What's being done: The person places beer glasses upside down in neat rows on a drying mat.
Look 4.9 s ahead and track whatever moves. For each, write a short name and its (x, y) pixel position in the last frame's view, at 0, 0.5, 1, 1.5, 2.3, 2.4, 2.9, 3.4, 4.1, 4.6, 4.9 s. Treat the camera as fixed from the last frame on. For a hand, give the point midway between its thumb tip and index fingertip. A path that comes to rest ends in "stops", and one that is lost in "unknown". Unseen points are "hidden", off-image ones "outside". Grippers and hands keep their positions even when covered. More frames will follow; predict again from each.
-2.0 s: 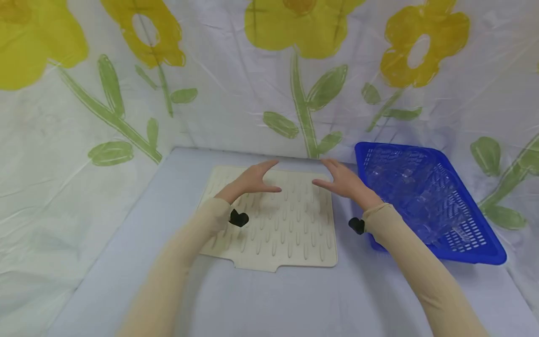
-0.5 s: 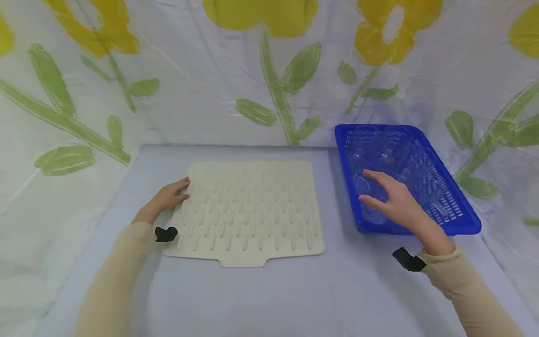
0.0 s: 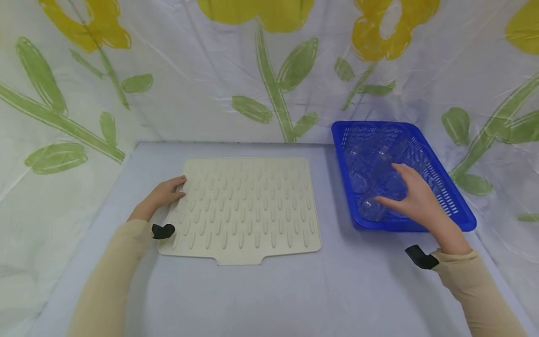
clear glass beer mug: (383, 198) (383, 198) (383, 198) (383, 198) (380, 198) (379, 198) (377, 198) (379, 195) (375, 191) (365, 187) (353, 183)
right hand: (382, 181) (390, 183) (389, 185) (386, 187) (385, 189) (384, 189) (384, 189) (394, 183) (399, 177) (394, 173) (384, 172)

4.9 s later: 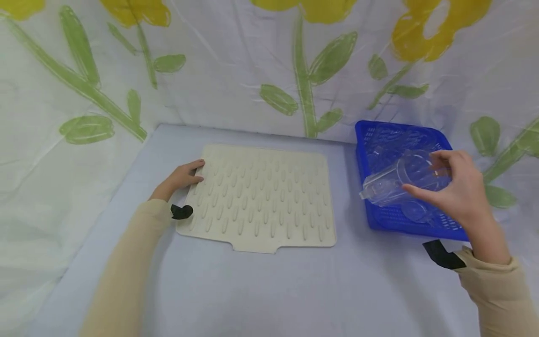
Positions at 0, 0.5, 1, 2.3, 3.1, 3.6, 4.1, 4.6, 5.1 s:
clear glass beer mug: (401, 180) (373, 182) (352, 176) (307, 181) (299, 179) (297, 178) stops
left hand: (199, 170) (198, 171) (201, 168) (201, 169) (235, 165) (268, 185) (271, 185) (273, 185) (265, 180)
right hand: (415, 174) (385, 173) (365, 165) (327, 174) (322, 173) (320, 173) (321, 175) (322, 177) (317, 182)

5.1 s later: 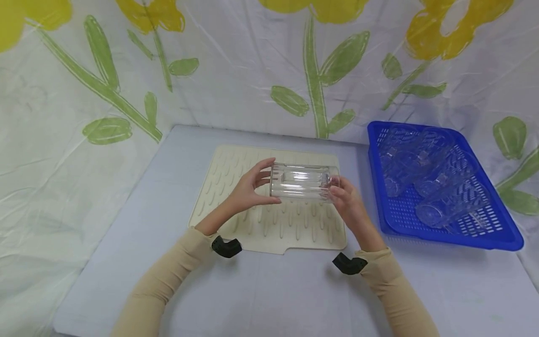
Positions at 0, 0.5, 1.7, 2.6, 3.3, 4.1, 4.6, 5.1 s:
clear glass beer mug: (304, 182) (298, 181) (285, 183) (275, 181) (249, 164) (231, 148) (229, 145) (229, 143)
left hand: (274, 180) (268, 176) (264, 166) (262, 160) (240, 144) (226, 131) (223, 128) (223, 127)
right hand: (326, 184) (319, 191) (300, 202) (289, 203) (306, 207) (314, 209) stops

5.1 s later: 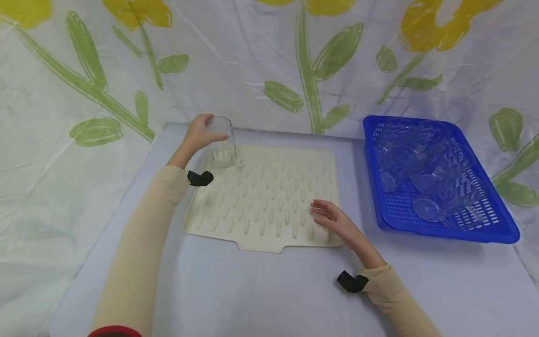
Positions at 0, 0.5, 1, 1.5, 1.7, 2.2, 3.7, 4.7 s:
right hand: (311, 209) (308, 209) (308, 209) (309, 219) (315, 218) (371, 193) (469, 180) (463, 183)

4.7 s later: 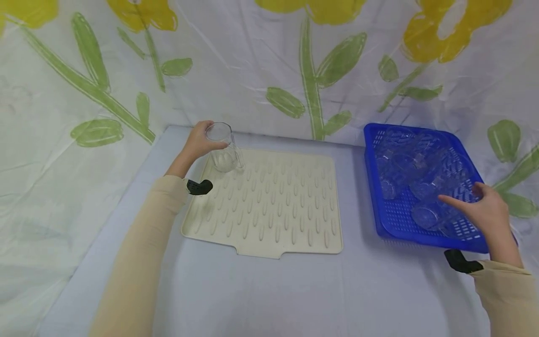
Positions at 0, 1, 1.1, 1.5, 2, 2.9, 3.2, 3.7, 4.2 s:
clear glass beer mug: (443, 207) (444, 206) (445, 206) (449, 203) (453, 199) (457, 193) (454, 191) (446, 190) (411, 188)
right hand: (461, 191) (461, 192) (463, 191) (468, 188) (477, 187) (487, 178) (484, 177) (470, 169) (426, 166)

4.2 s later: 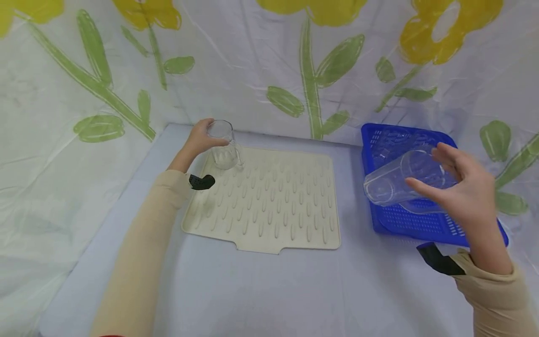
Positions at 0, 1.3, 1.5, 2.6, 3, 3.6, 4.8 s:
clear glass beer mug: (407, 178) (335, 175) (327, 176) (300, 184) (298, 184) (295, 184) (293, 184)
left hand: (216, 130) (203, 138) (212, 143) (280, 196) (278, 194) (271, 192) (268, 176)
right hand: (421, 162) (345, 159) (338, 159) (317, 167) (318, 168) (319, 172) (317, 186)

